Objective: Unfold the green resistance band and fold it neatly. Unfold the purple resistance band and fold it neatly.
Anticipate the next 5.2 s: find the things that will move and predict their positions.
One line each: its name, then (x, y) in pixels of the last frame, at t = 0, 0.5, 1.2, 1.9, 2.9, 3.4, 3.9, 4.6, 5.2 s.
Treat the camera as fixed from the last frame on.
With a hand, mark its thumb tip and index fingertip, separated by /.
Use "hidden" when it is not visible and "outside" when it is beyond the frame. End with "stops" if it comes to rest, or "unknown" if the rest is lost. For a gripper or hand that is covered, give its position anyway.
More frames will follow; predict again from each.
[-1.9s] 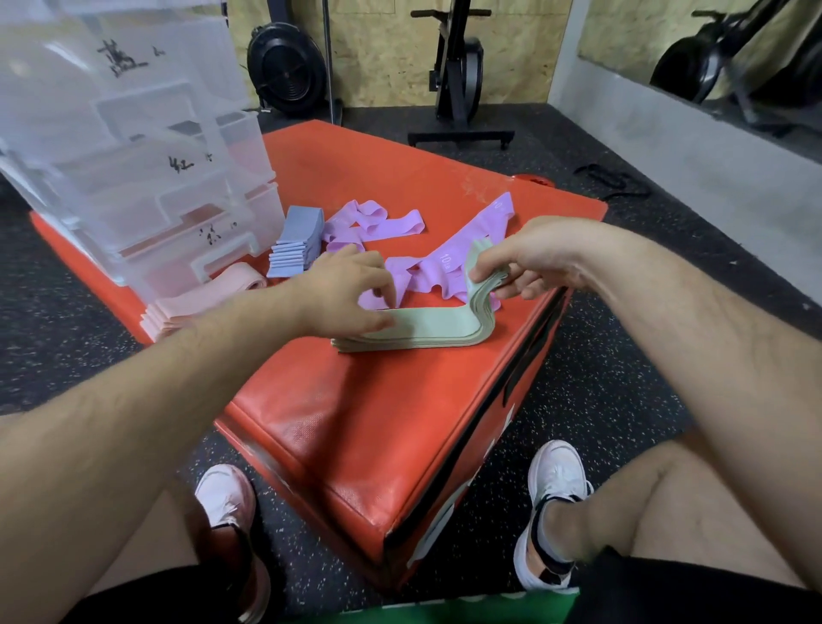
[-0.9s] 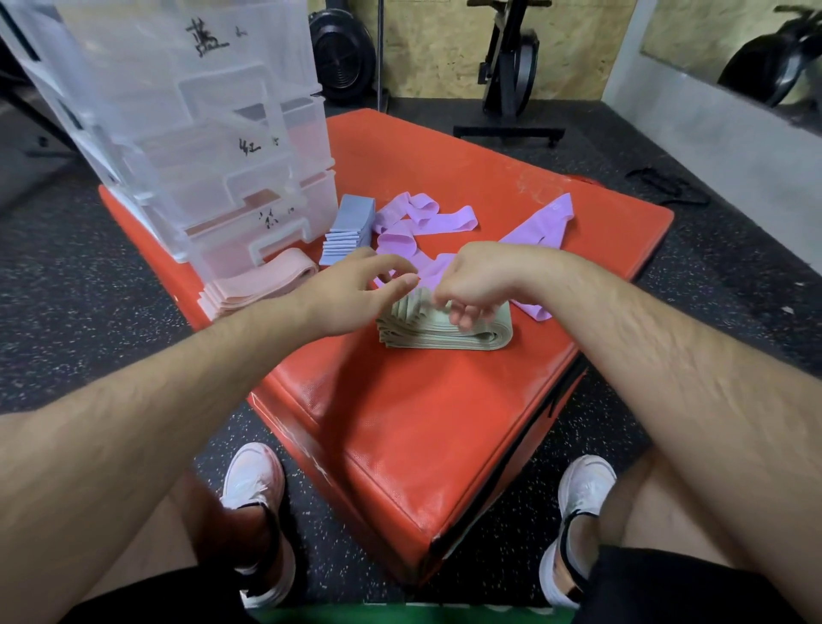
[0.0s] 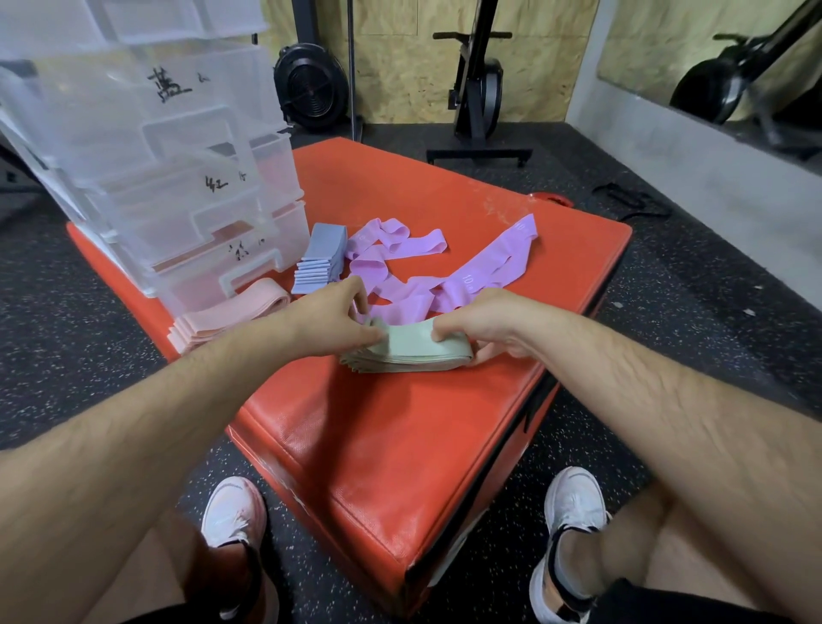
stack of green resistance bands: (411, 346) (394, 272) (332, 194) (336, 197) (349, 194) (361, 198) (356, 221) (369, 226) (369, 226)
purple resistance band: hidden hidden hidden hidden hidden hidden hidden (436, 275) (447, 289)
left hand: (381, 332)/(362, 314) (412, 303)/(419, 279) (360, 219)/(351, 204) (364, 219)/(355, 209) (376, 216)/(365, 208) (390, 209)/(370, 211) (366, 224)/(357, 208) (421, 262)/(421, 248) (433, 274)/(437, 267)
right hand: (435, 339)/(449, 331) (420, 268)/(418, 257) (371, 278)/(365, 271) (402, 244)/(387, 241) (456, 171)/(463, 148) (377, 214)/(370, 220) (366, 228)/(376, 226) (441, 259)/(431, 250) (453, 295)/(449, 263)

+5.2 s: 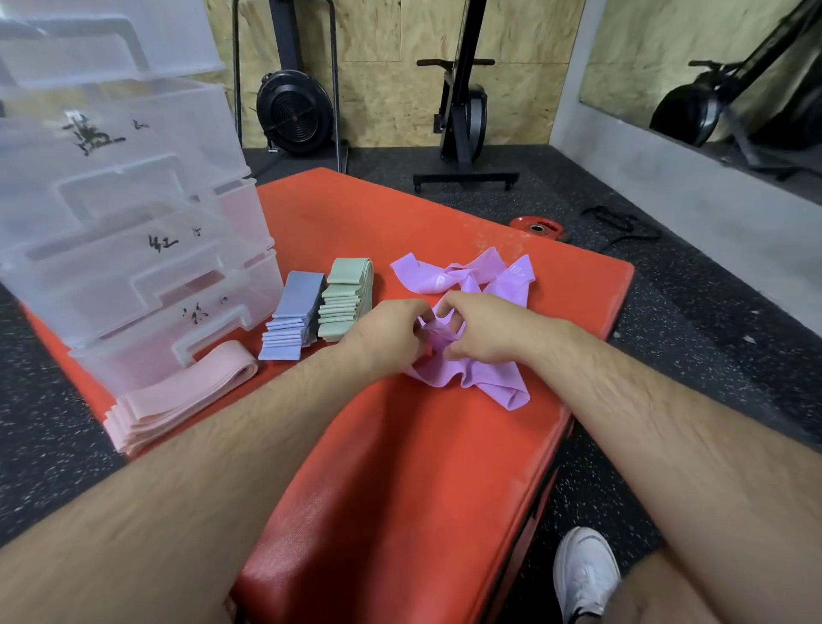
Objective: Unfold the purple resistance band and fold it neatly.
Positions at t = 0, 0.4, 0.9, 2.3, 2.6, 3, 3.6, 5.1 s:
purple resistance band: (439, 350) (450, 365) (480, 359) (402, 296) (379, 308) (381, 309) (384, 304) (386, 318)
left hand: (422, 334)/(427, 324) (435, 351)/(431, 330) (493, 386)/(484, 332) (400, 250)/(392, 254) (373, 213)/(376, 214) (381, 227)/(390, 231) (374, 244)/(380, 241) (385, 272)/(378, 250)
right hand: (446, 358)/(441, 318) (488, 395)/(490, 358) (526, 351)/(506, 340) (420, 225)/(405, 178) (401, 249)/(405, 186) (389, 261)/(401, 200) (403, 259)/(411, 190) (403, 269)/(397, 241)

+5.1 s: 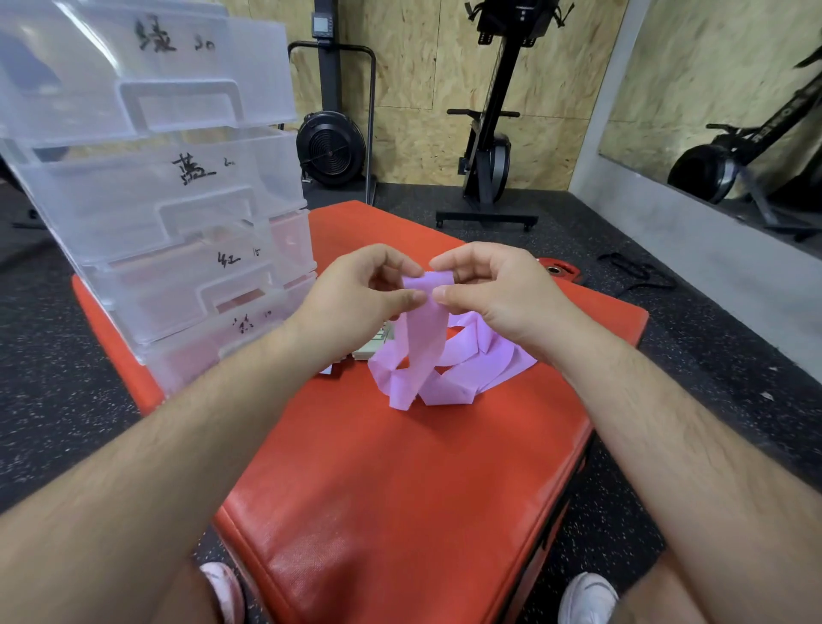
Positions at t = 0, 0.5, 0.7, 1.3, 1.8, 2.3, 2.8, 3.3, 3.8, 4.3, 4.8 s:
purple resistance band: (421, 338) (398, 351) (379, 350) (382, 341) (409, 391) (414, 439) stops
purple resistance band: hidden hidden hidden hidden hidden (450, 376) (450, 376) (455, 364) (466, 307) (452, 318) (403, 328)
left hand: (422, 298)/(418, 279) (403, 264)/(397, 276) (388, 302)/(389, 285) (306, 292)/(302, 272) (292, 369)/(292, 363) (310, 428)/(311, 425) (360, 390)/(363, 391) (435, 381)/(436, 379) (435, 270)/(430, 282) (445, 284)/(437, 261) (401, 256)/(401, 261)
right hand: (439, 296)/(435, 272) (404, 304)/(405, 304) (401, 299)/(394, 266) (400, 373)/(409, 359) (509, 399)/(506, 388) (517, 440)/(516, 434) (500, 384)/(494, 389) (475, 374)/(475, 386) (476, 287)/(475, 298) (460, 249)/(458, 249) (413, 274)/(422, 244)

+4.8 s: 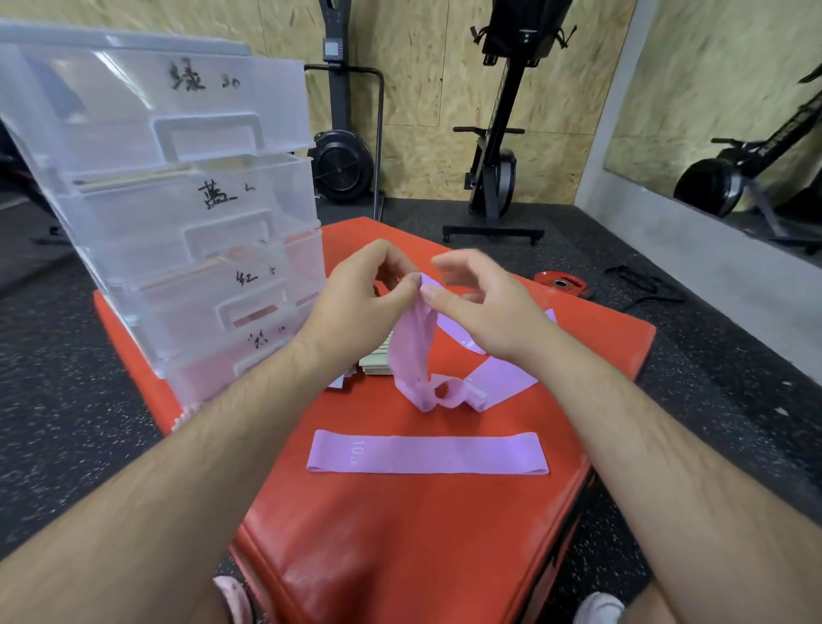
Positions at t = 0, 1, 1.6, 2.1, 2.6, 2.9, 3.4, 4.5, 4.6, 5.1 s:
purple resistance band: (414, 345) (407, 357) (426, 399) (431, 421) (427, 457) stops
purple resistance band: (503, 377) (503, 377) (503, 377) (503, 377) (503, 377) (503, 377) (526, 359) (398, 369) (398, 369) (421, 397)
left hand: (412, 276)/(412, 280) (304, 312)/(301, 317) (313, 376)/(304, 387) (320, 414)/(303, 416) (322, 446)/(307, 438) (319, 442)/(314, 445) (434, 391)/(421, 401) (319, 327)/(329, 329) (313, 332)/(320, 332) (314, 395)/(308, 390)
right hand: (424, 293)/(432, 264) (460, 390)/(478, 388) (520, 393)/(520, 402) (537, 422)/(544, 413) (544, 449)/(534, 445) (530, 439)/(521, 443) (476, 381)/(483, 393) (452, 392)/(472, 382) (462, 391)/(501, 379) (521, 394)/(515, 377)

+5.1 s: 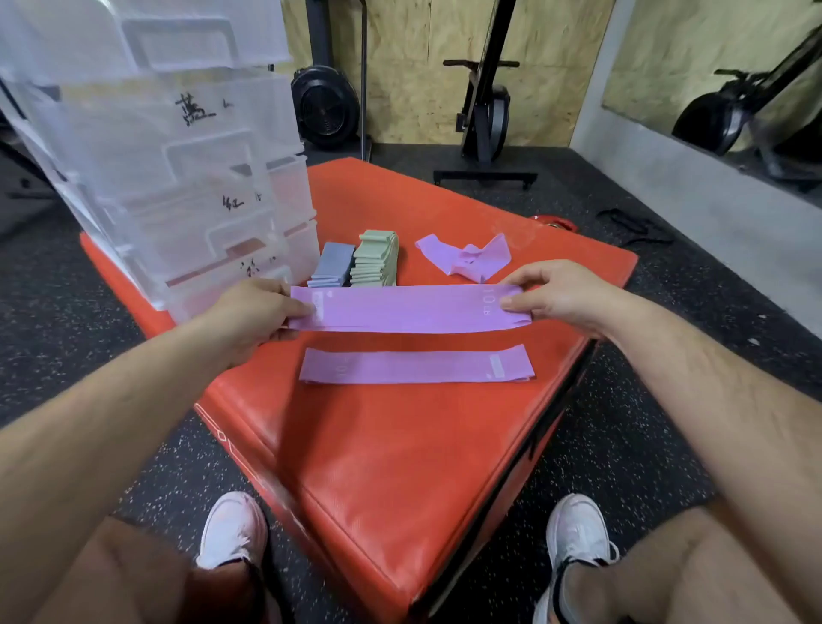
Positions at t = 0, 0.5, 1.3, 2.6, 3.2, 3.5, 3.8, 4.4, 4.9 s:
purple resistance band: (408, 309) (419, 367) (420, 365) (420, 365) (420, 365) (420, 365) (420, 365) (420, 365) hidden
purple resistance band: (465, 257) (465, 257) (465, 257) (471, 265) (449, 263) (433, 253) (440, 265) (423, 307) (421, 359)
left hand: (308, 315)/(302, 310) (325, 366)/(307, 347) (384, 323)/(380, 321) (462, 242)/(462, 228) (430, 218)/(425, 220) (399, 209)/(392, 220) (358, 220)/(352, 228) (315, 321)/(326, 310) (315, 384)/(316, 375)
right hand: (504, 309)/(498, 295) (517, 358)/(510, 345) (480, 322)/(480, 319) (477, 247)/(472, 223) (434, 239)/(437, 242) (434, 272)/(439, 260) (485, 290)/(491, 277) (547, 302)/(533, 307) (530, 369)/(517, 367)

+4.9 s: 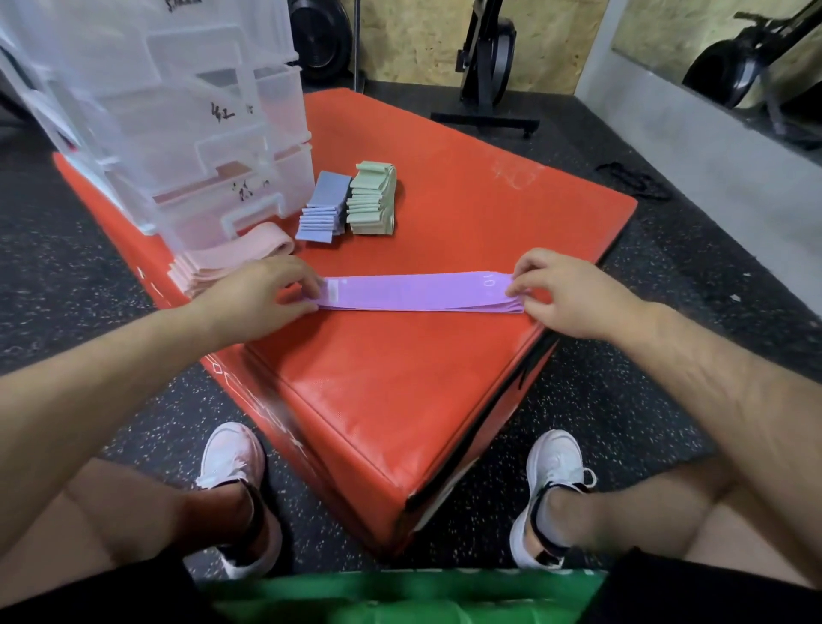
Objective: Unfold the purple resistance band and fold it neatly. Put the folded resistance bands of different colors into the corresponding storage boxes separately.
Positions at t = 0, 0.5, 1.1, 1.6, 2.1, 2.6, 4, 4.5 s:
purple resistance band: (417, 291) (414, 296) (437, 296) (446, 292) (463, 297) (402, 299) stops
left hand: (313, 309)/(314, 299) (317, 306)/(314, 300) (417, 305)/(422, 302) (415, 302)/(425, 300) (430, 309)/(431, 303) (349, 290)/(356, 278) (350, 220)/(349, 195) (400, 182)/(380, 168)
right hand: (526, 300)/(513, 298) (510, 308)/(505, 307) (514, 302)/(518, 305) (511, 286)/(517, 281) (492, 257)/(490, 253) (368, 280)/(378, 271) (394, 188)/(379, 191) (407, 186)/(397, 184)

